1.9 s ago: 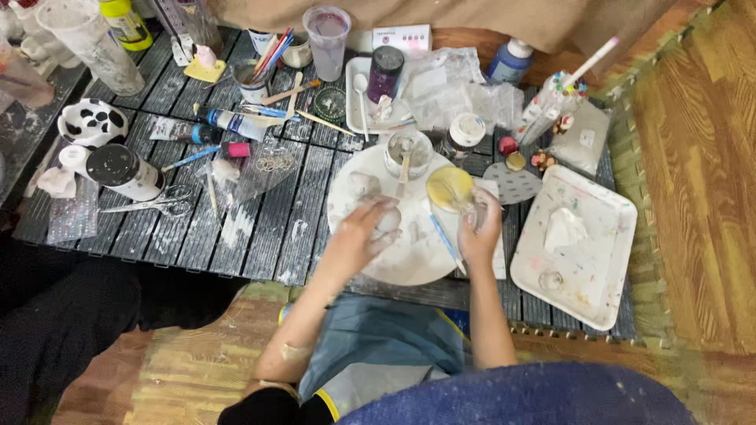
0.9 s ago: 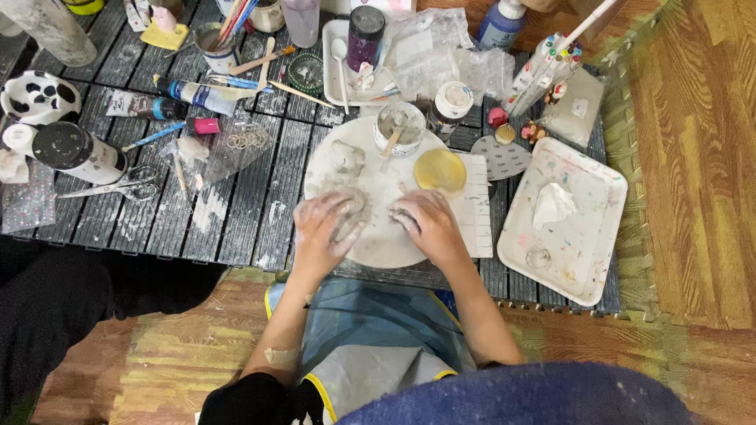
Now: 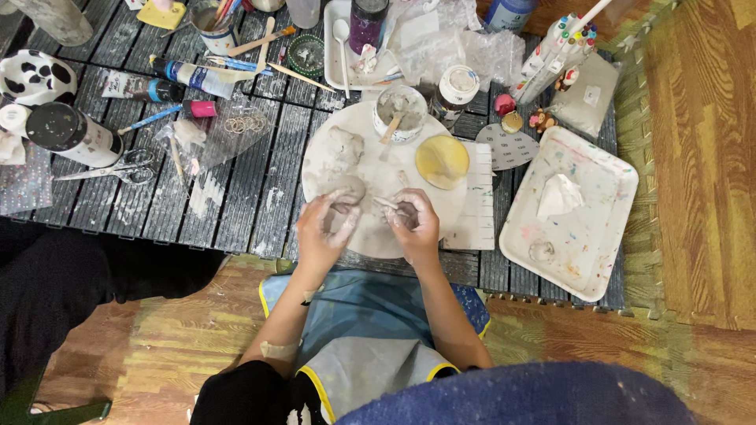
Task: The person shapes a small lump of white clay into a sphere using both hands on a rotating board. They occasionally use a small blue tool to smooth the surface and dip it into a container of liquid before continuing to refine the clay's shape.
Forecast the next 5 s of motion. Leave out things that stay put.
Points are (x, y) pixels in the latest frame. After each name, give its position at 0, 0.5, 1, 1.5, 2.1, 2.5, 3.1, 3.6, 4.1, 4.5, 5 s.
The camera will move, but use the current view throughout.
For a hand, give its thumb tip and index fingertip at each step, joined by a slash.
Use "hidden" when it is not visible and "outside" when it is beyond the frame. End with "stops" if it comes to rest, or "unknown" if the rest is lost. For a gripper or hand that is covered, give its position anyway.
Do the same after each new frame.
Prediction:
smooth clay ball: (348, 188) (360, 206) (363, 205) (362, 208) (377, 191) (385, 195) (386, 193) (386, 199) stops
small clay strip: (385, 203) (405, 202) (415, 204) (417, 207) (414, 201) (410, 198) (413, 195) (411, 197) stops
left hand: (359, 214)/(349, 194) (373, 222)/(359, 181) (370, 225)/(365, 188) (361, 226)/(370, 191) (393, 210)/(376, 174) (396, 212)/(384, 174) (396, 218)/(390, 175) (389, 219)/(394, 183) stops
right hand: (388, 213)/(394, 203) (402, 210)/(398, 199) (402, 214)/(403, 203) (411, 210)/(417, 195) (408, 213)/(418, 195) (403, 211)/(412, 189) (406, 209)/(415, 190) (402, 215)/(413, 197) (394, 218)/(407, 196) (392, 218)/(404, 199) (399, 214)/(406, 193)

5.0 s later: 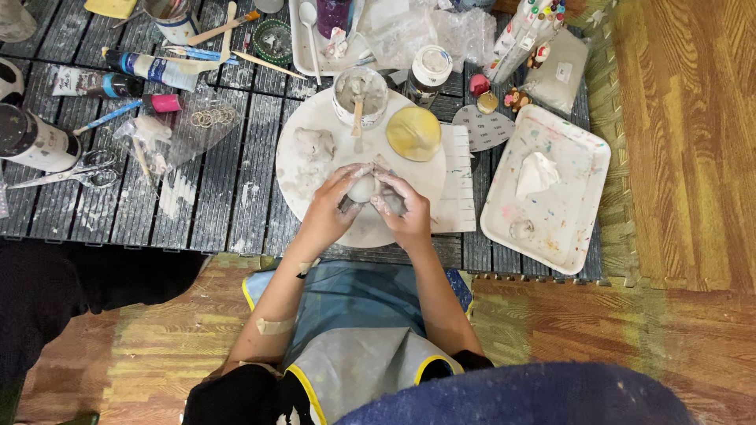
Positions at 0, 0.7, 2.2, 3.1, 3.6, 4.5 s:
smooth clay ball: (361, 188) (362, 187) (370, 194) (369, 192) (361, 199) (348, 202)
left hand: (361, 207)/(366, 168) (362, 207)/(366, 167) (379, 217)/(367, 165) (376, 210)/(371, 172) (376, 215)/(369, 180) (375, 218)/(362, 192)
right hand: (375, 200)/(380, 177) (375, 203)/(381, 175) (384, 204)/(387, 178) (389, 201)/(387, 180) (390, 202)/(384, 187) (398, 199)/(392, 180)

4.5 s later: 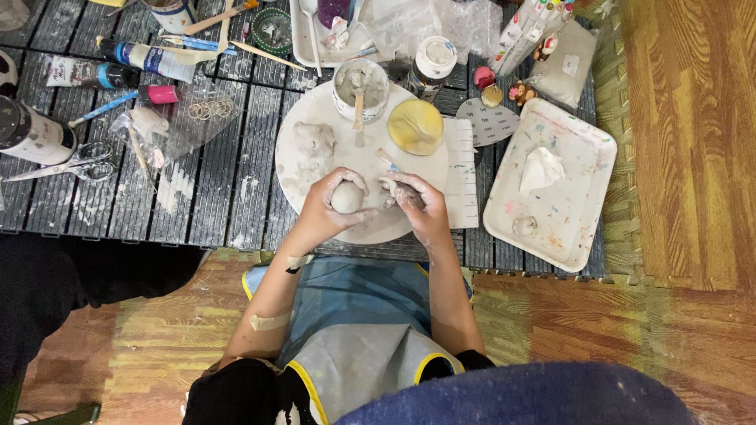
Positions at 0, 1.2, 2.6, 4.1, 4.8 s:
smooth clay ball: (346, 198) (361, 193) (359, 198) (356, 186) (365, 179)
small clay strip: (389, 189) (386, 184) (374, 197) (370, 188) hidden
left hand: (374, 214)/(360, 187) (373, 209)/(369, 176) (371, 217)/(376, 169) (369, 207)/(374, 157) (372, 199)/(368, 158)
right hand: (397, 194)/(391, 175) (389, 199)/(389, 172) (374, 211)/(379, 191) (381, 201)/(378, 173) (379, 197)/(382, 165)

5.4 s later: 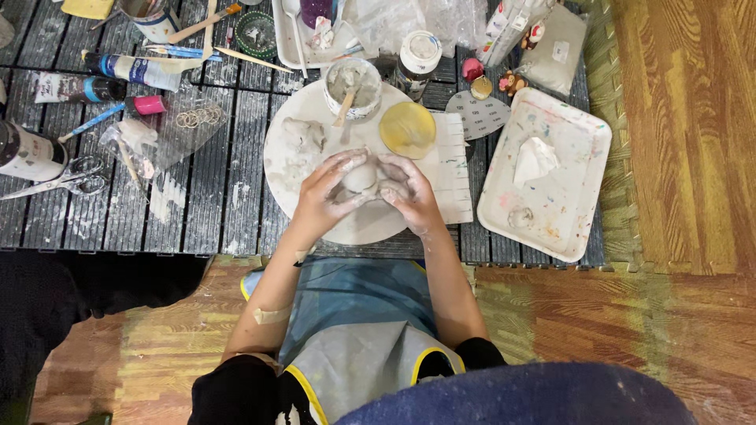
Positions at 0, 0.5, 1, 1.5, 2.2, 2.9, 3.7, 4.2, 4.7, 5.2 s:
left hand: (369, 196)/(362, 156) (364, 194)/(354, 162) (368, 190)/(358, 157) (374, 199)/(365, 167) (372, 198)/(367, 163) (368, 192)/(361, 155) (366, 185)/(353, 147) (372, 188)/(355, 144) (371, 193)/(363, 156) (368, 207)/(374, 168)
right hand: (384, 194)/(384, 164) (375, 191)/(376, 167) (380, 193)/(377, 167) (389, 178)/(388, 158) (388, 171)/(386, 169) (379, 191)/(382, 174) (375, 188)/(377, 174) (376, 184)/(381, 170) (384, 186)/(384, 159) (386, 194)/(388, 189)

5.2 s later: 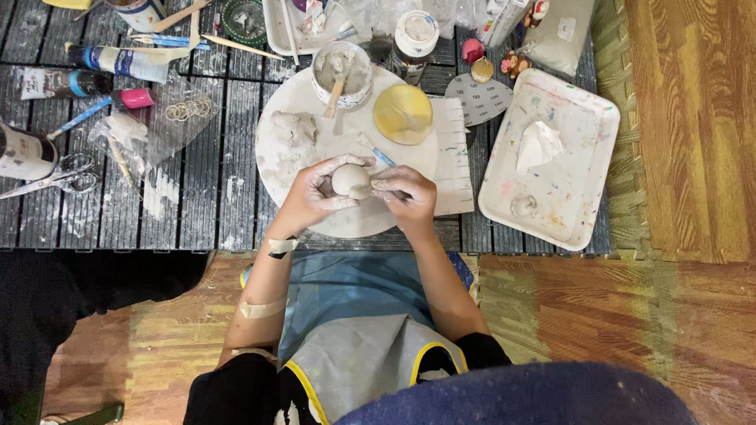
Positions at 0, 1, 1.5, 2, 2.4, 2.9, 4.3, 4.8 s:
smooth clay ball: (351, 181) (349, 183) (352, 183) (355, 184) (349, 181) (354, 175) (344, 171) (338, 169)
left hand: (359, 204)/(365, 164) (355, 205)/(367, 167) (358, 206)/(367, 166) (363, 209)/(366, 166) (360, 201)/(362, 167) (363, 195)/(362, 149) (355, 188)/(344, 148) (352, 187)/(340, 146)
right hand: (380, 189)/(382, 185) (368, 210)/(377, 187) (367, 199)/(380, 186) (368, 211)/(375, 188) (365, 204)/(372, 171) (372, 192)/(374, 168) (365, 184)/(370, 162) (367, 186)/(361, 163)

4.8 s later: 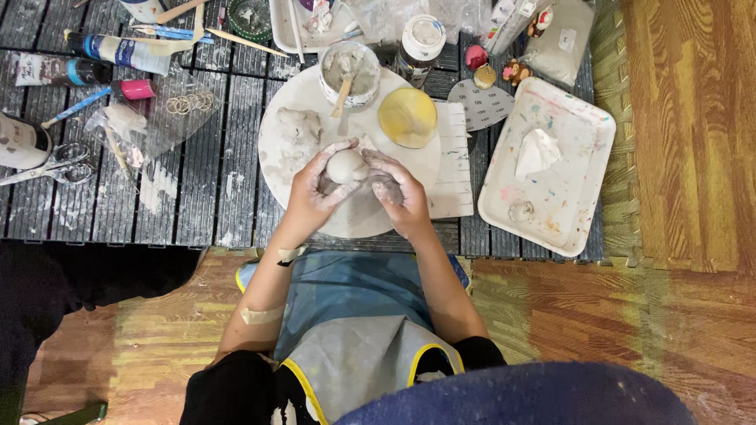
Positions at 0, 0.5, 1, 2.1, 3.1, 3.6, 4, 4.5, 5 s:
smooth clay ball: (346, 166) (337, 167) (337, 168) (348, 170) (327, 161) (330, 163) (326, 160) (330, 162) (344, 173)
left hand: (359, 185)/(349, 143) (338, 171)/(344, 148) (331, 169)/(337, 148) (351, 173)/(353, 155) (324, 161)/(332, 146) (326, 164)/(331, 146) (318, 157)/(329, 144) (328, 165)/(332, 146) (346, 174)/(343, 148)
right hand: (374, 185)/(368, 161) (374, 185)/(376, 165) (357, 181)/(361, 172) (368, 178)/(371, 169) (356, 189)/(357, 162) (362, 201)/(356, 171) (353, 201)/(347, 178) (356, 196)/(350, 175) (366, 183)/(370, 163)

